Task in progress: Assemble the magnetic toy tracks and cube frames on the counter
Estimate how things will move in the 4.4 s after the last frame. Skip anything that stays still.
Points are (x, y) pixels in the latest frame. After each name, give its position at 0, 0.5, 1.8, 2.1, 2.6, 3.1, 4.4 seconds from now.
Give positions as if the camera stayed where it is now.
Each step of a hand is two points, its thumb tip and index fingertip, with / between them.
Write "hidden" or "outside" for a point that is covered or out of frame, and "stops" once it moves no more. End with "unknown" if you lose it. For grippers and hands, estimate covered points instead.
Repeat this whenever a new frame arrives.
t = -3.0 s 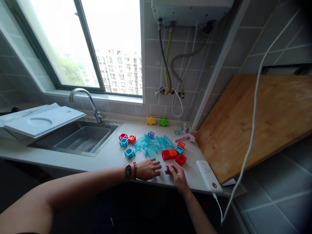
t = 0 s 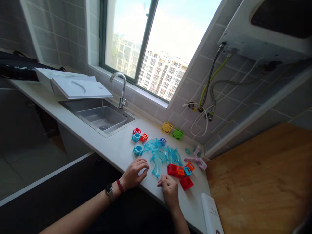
teal cube frame: (136, 137) (136, 137) (136, 137) (153, 132) (151, 133) stops
teal cube frame: (138, 150) (138, 150) (154, 139) (153, 138) (152, 138) (152, 137) (147, 128)
joined red and orange cube frames: (140, 135) (140, 135) (140, 135) (140, 135) (140, 135) (140, 135) (156, 136)
left hand: (147, 169)/(150, 170) (138, 136)/(139, 132) (148, 133)/(153, 130) (151, 136)/(156, 137) (150, 137)/(153, 138) (152, 139)/(151, 138) (148, 125)/(149, 127)
right hand: (163, 175)/(157, 186) (143, 158)/(144, 149) (154, 146)/(157, 139) (153, 146)/(156, 138) (152, 145)/(157, 137) (152, 146)/(156, 138) (156, 142)/(160, 138)

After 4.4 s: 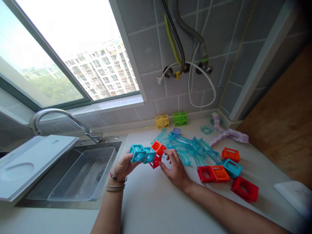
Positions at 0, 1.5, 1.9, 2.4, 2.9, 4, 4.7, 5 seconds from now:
teal cube frame: (149, 155) (138, 144) (143, 147) (146, 145) (149, 146) (164, 143) (161, 149) (161, 149)
teal cube frame: (137, 153) (125, 146) (130, 148) (133, 147) (137, 148) (145, 146) (151, 150) (150, 150)
joined red and orange cube frames: (156, 155) (155, 165) (156, 164) (155, 164) (150, 169) stops
left hand: (133, 153)/(139, 148) (120, 147)/(128, 143) (124, 149)/(132, 147) (129, 147)/(135, 145) (132, 147)/(137, 147) (144, 147)/(148, 146) (155, 152)/(156, 147) (155, 152)/(156, 148)
right hand: (163, 162)/(162, 153) (161, 167)/(160, 166) (161, 166)/(160, 164) (161, 162)/(157, 159) (161, 162)/(158, 157) (163, 150)/(169, 138) (160, 156)/(165, 144) (160, 157)/(164, 144)

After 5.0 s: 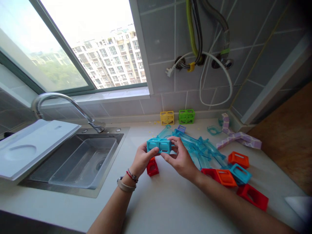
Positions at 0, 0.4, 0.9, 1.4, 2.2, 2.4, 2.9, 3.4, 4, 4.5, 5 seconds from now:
teal cube frame: (165, 146) (164, 147) (164, 144) (173, 161) (192, 187) (191, 186) (190, 184) (190, 184) (188, 182) stops
teal cube frame: (153, 146) (152, 146) (152, 146) (168, 165) (182, 187) (181, 187) (180, 186) (179, 185) stops
teal cube frame: (240, 174) (240, 174) (240, 174) (240, 174) (238, 170) (238, 170) (241, 168) (244, 162) (261, 162) (267, 154) (264, 157)
left hand: (158, 148)/(158, 143) (157, 148)/(159, 143) (157, 146)/(155, 143) (179, 171)/(173, 147) (183, 196)/(200, 176) (182, 197)/(200, 177) (182, 196)/(198, 175) (181, 195)/(197, 174) stops
right hand: (163, 154)/(168, 141) (162, 156)/(167, 142) (163, 154)/(166, 136) (174, 170)/(171, 152) (236, 174)/(234, 162) (239, 177)/(232, 161) (242, 172)/(236, 157) (254, 170)/(249, 152) (274, 153)/(265, 152) (284, 152)/(278, 152) (265, 155)/(264, 151)

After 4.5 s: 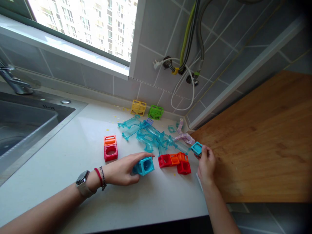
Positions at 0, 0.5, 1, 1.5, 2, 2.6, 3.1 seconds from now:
teal cube frame: (146, 166) (146, 166) (148, 166) (147, 169) (146, 170) (146, 170) (150, 161)
teal cube frame: (137, 168) (137, 168) (138, 169) (136, 171) (136, 172) (136, 173) (138, 160)
teal cube frame: (197, 148) (195, 150) (183, 158) (161, 166) (159, 167) (159, 167) (162, 158)
left hand: (136, 176)/(154, 157) (136, 176)/(155, 158) (141, 178)/(155, 155) (143, 182)/(156, 157) (142, 183)/(157, 159) (142, 183)/(156, 162) (147, 174)/(152, 148)
right hand: (204, 147)/(201, 148) (196, 149)/(196, 147) (189, 155)/(185, 149) (164, 161)/(161, 157) (162, 163)/(158, 159) (161, 159)/(157, 158) (164, 165)/(166, 151)

